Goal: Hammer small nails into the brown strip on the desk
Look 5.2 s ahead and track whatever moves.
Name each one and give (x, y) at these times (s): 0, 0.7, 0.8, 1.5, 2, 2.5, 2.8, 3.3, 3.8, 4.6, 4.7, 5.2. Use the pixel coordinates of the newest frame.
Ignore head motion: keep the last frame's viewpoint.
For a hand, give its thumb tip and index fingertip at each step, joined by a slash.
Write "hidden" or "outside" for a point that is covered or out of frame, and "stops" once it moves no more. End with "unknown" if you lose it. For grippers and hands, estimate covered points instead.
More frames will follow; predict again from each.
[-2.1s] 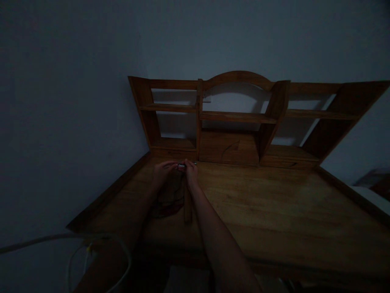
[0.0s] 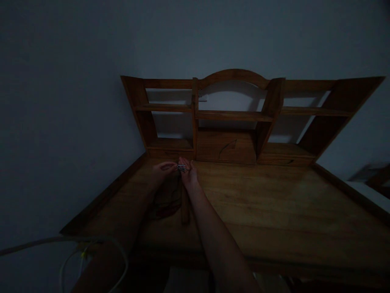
bunch of small silver nails: (182, 168) (182, 170) (182, 170) (182, 169) (183, 170) (184, 172) (184, 172) (185, 172) (186, 173) stops
left hand: (177, 167)/(176, 164) (178, 169)/(177, 167) (178, 169)/(177, 168) (179, 174)/(177, 172) (179, 172)/(177, 170) (180, 171)/(180, 169) (180, 173)/(180, 171) (182, 173)/(181, 170) (184, 176)/(185, 171) (183, 177)/(179, 169) (182, 180)/(180, 172) (183, 182)/(183, 181)
right hand: (192, 160)/(185, 159) (184, 162)/(183, 158) (185, 162)/(185, 158) (186, 159)/(183, 158) (193, 158)/(182, 158) (190, 161)/(181, 159) (190, 161)/(181, 159) (191, 162)/(183, 160) (191, 162)/(187, 160) (195, 162)/(190, 162) (196, 162)/(190, 162) (200, 162)/(193, 161)

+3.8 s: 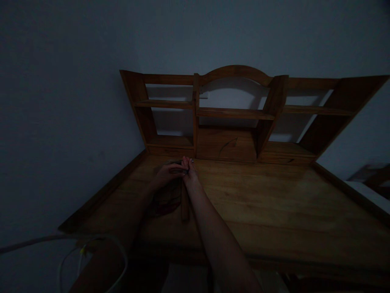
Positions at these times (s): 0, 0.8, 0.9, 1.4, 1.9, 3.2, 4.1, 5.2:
left hand: (184, 174)/(185, 169) (183, 175)/(179, 167) (182, 177)/(180, 170) (183, 179)/(183, 178) (181, 166)/(180, 165) (188, 175)/(190, 171) (187, 175)/(190, 173) (186, 172)/(187, 169)
right hand: (191, 160)/(187, 158) (195, 160)/(190, 160) (196, 160)/(190, 160) (200, 160)/(193, 159) (199, 163)/(190, 158) (199, 161)/(188, 156) (202, 161)/(193, 155) (204, 158)/(201, 164)

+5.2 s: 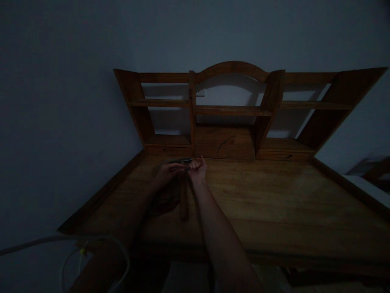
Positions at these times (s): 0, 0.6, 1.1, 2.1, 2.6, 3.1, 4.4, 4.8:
left hand: (184, 171)/(185, 168) (182, 172)/(182, 170) (182, 171)/(183, 171) (182, 174)/(180, 175) (179, 173)/(178, 172) (176, 171)/(177, 170) (178, 165)/(179, 163) (180, 166)/(180, 163)
right hand: (202, 157)/(199, 162) (202, 158)/(195, 158) (202, 158)/(195, 158) (194, 154)/(192, 164) (184, 154)/(183, 162) (184, 153)/(180, 165) (189, 153)/(175, 151) (188, 153)/(175, 151)

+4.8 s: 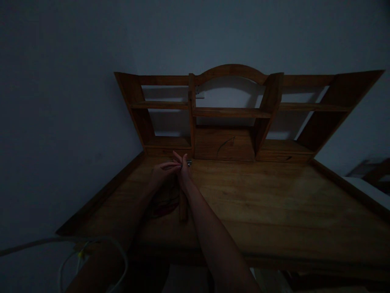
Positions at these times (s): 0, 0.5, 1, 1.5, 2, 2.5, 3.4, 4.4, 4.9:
bunch of small silver nails: (180, 165) (178, 163) (174, 163) (171, 163) (172, 161) (167, 160) stops
left hand: (180, 168)/(179, 165) (174, 163)/(175, 160) (172, 163)/(173, 161) (169, 162)/(170, 159) (172, 163)/(174, 161) (169, 162)/(173, 160) (170, 162)/(172, 161) (168, 161)/(169, 161) (172, 163)/(173, 161)
right hand: (187, 155)/(175, 153) (183, 155)/(177, 156) (178, 159)/(179, 159) (174, 162)/(176, 162) (176, 161)/(177, 160) (172, 163)/(173, 163) (169, 164)/(170, 164) (180, 161)/(175, 164) (185, 159)/(179, 163)

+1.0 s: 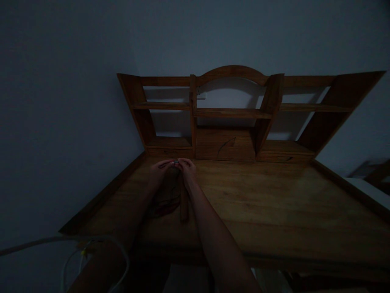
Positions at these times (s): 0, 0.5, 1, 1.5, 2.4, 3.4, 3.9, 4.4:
bunch of small silver nails: (175, 164) (172, 164) (173, 161) (169, 160) (169, 162) (167, 161) (169, 162) (171, 164)
right hand: (180, 159)/(180, 160) (175, 162)/(177, 162) (177, 162)/(179, 160) (173, 164)/(175, 163) (170, 164)/(171, 164) (181, 161)/(176, 164) (186, 159)/(180, 163) (182, 160)/(177, 158)

